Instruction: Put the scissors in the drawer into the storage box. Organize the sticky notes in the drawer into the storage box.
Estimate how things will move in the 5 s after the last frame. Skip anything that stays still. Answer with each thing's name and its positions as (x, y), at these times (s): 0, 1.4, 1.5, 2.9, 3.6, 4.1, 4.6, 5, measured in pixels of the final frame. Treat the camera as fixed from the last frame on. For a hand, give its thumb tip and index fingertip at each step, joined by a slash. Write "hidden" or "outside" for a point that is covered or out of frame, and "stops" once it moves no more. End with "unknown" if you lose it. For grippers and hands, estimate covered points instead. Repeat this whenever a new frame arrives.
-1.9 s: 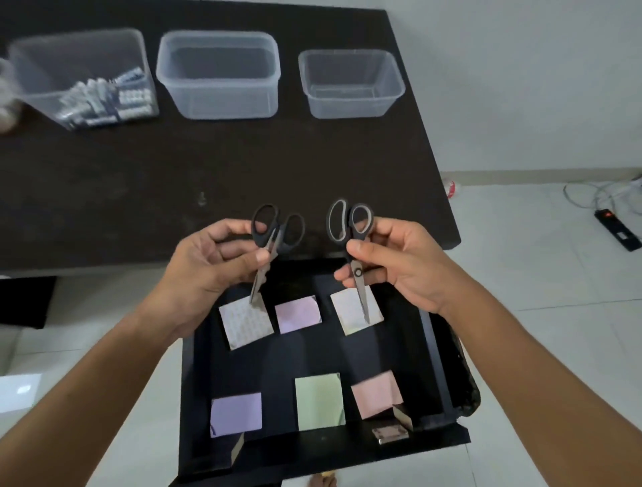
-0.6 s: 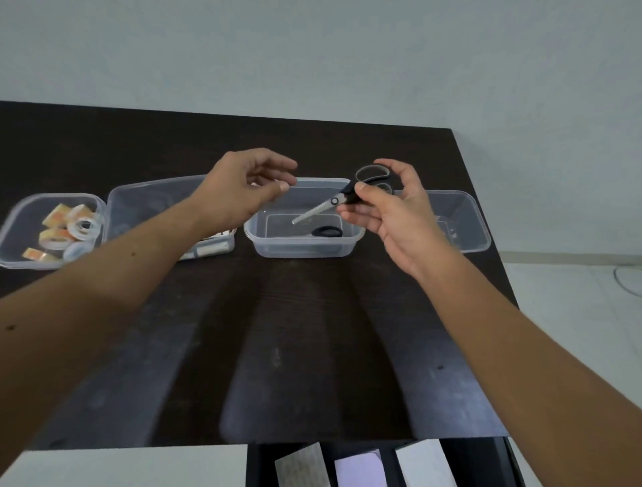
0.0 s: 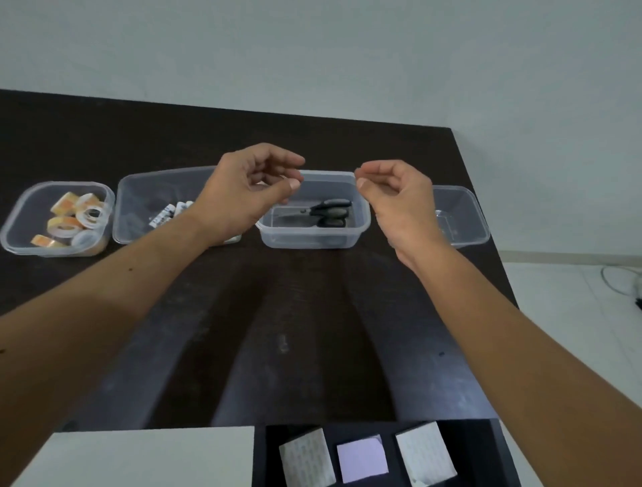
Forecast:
white patterned sticky note pad: (307, 460) (307, 460) (313, 456) (309, 475) (343, 452) (350, 470) (321, 438) (327, 436)
white patterned sticky note pad: (425, 455) (420, 451) (421, 452) (420, 469) (414, 464) (385, 480) (357, 455) (363, 452)
left hand: (293, 187)/(300, 166) outside/(358, 456) outside/(349, 446) (332, 485)/(328, 463) (356, 482)/(352, 447) outside/(376, 443) (351, 479)/(350, 444) (357, 472)/(357, 443)
right hand: (361, 183)/(364, 169) (431, 477)/(420, 424) (429, 479)/(424, 421) (429, 474)/(426, 448) (432, 477)/(426, 443) outside/(404, 441) outside outside

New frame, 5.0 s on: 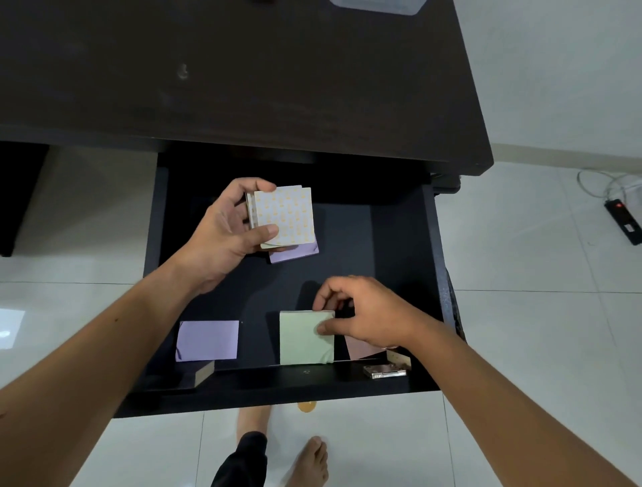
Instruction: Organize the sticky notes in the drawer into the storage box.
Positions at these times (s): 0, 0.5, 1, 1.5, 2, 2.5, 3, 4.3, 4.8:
white patterned sticky note pad: (253, 217) (266, 229) hidden hidden hidden hidden hidden hidden hidden
green sticky note pad: (307, 337) (315, 234) (280, 212) (263, 194) (280, 210) (285, 223) (302, 240) stops
purple sticky note pad: (295, 250) (295, 250) (295, 250) (297, 243) (336, 246) (316, 214) (316, 210) stops
left hand: (277, 234)/(273, 195) (283, 215)/(292, 199) (280, 228)/(277, 185) (264, 205)/(254, 167) (280, 223)/(278, 184) (284, 209)/(292, 194) (304, 232)/(303, 204) (294, 224)/(298, 199) (296, 226)/(301, 200)
right hand: (319, 330)/(317, 309) (337, 225)/(335, 210) (327, 202)/(322, 187) (310, 256)/(312, 231) (356, 242)/(350, 231) (338, 212)/(334, 199) (332, 217)/(331, 202) (357, 330)/(343, 319) (357, 327)/(343, 319)

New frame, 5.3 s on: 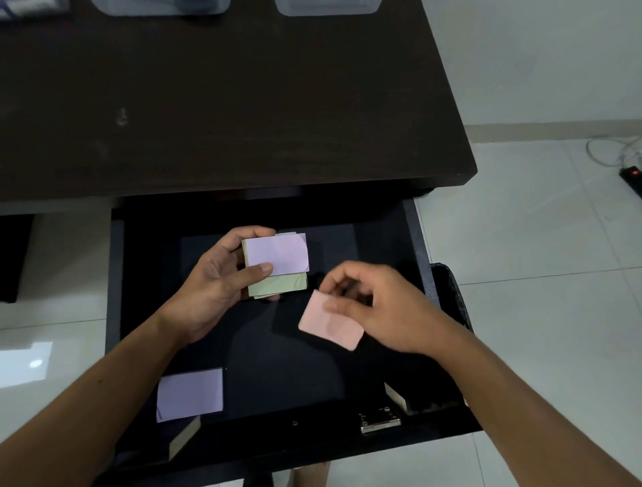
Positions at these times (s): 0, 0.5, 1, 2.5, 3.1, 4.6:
green sticky note pad: (277, 280) (285, 288) (288, 292) (256, 275) (263, 290) (259, 281)
purple sticky note pad: (276, 255) (271, 259) (261, 266) (217, 252) (231, 261) (213, 264)
pink sticky note pad: (332, 320) (311, 258) (296, 263) (252, 248) (248, 257) hidden
purple sticky note pad: (191, 395) (191, 395) (191, 395) (203, 396) (295, 264) (265, 264)
left hand: (269, 269)/(273, 239) (277, 277)/(281, 242) (278, 292)/(284, 240) (251, 277)/(245, 229) (263, 289)/(261, 240) (246, 282)/(243, 216)
right hand: (327, 302)/(323, 294) (316, 248)/(314, 223) (293, 254)/(306, 228) (222, 392)/(219, 373) (322, 254)/(312, 245) (280, 264)/(281, 239)

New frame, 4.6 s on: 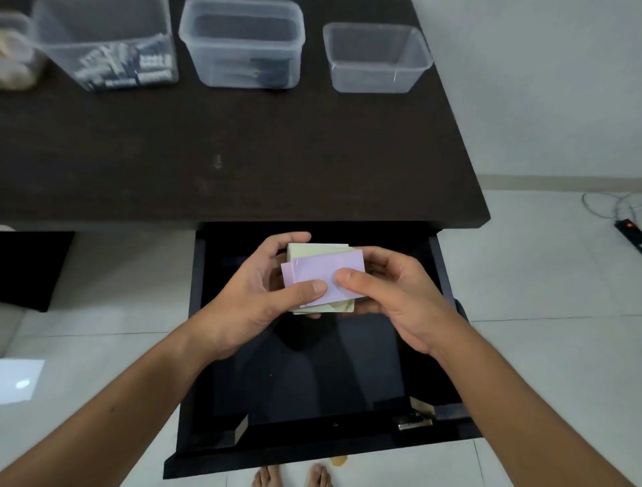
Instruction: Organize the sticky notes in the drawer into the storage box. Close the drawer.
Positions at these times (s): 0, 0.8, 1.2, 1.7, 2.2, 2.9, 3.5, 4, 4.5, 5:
green sticky note pad: (321, 291) (359, 71) (378, 27) (373, 66) (368, 68) stops
purple sticky note pad: (288, 275) (324, 39) hidden hidden hidden hidden hidden hidden hidden hidden
purple sticky note pad: (328, 277) (366, 35) outside (372, 38) stops
black drawer with wooden knob: (321, 351) (321, 351) (321, 351) (321, 351) (321, 351) (321, 351) (321, 285) (328, 273) (320, 257) (318, 241)
left hand: (318, 289)/(309, 239) (369, 30)/(341, 23) outside (377, 43)/(361, 43) (358, 29)/outside (315, 306)/(316, 258) (275, 474)/(278, 430) (271, 423)/(270, 396) (272, 330)/(212, 225) (273, 242)/(220, 197)
right hand: (344, 277)/(337, 260) (380, 37)/(385, 29) outside (377, 31)/(384, 37) (392, 30)/(402, 10) (345, 321)/(348, 274) (366, 465)/(371, 423) (367, 409)/(375, 386) (347, 322)/(407, 232) (340, 241)/(387, 190)

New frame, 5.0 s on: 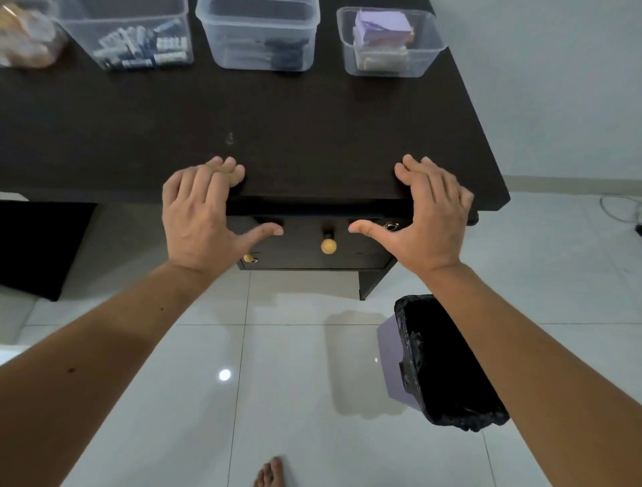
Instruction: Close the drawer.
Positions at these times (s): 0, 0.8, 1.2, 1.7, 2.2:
left hand: (282, 221)/(231, 174) (266, 198)/(228, 177) (282, 198)/(237, 183) (294, 151)/(278, 120) (293, 170)/(278, 128)
right hand: (351, 222)/(400, 172) (368, 202)/(402, 171) (365, 187)/(397, 177) (360, 157)/(378, 120) (352, 165)/(370, 121)

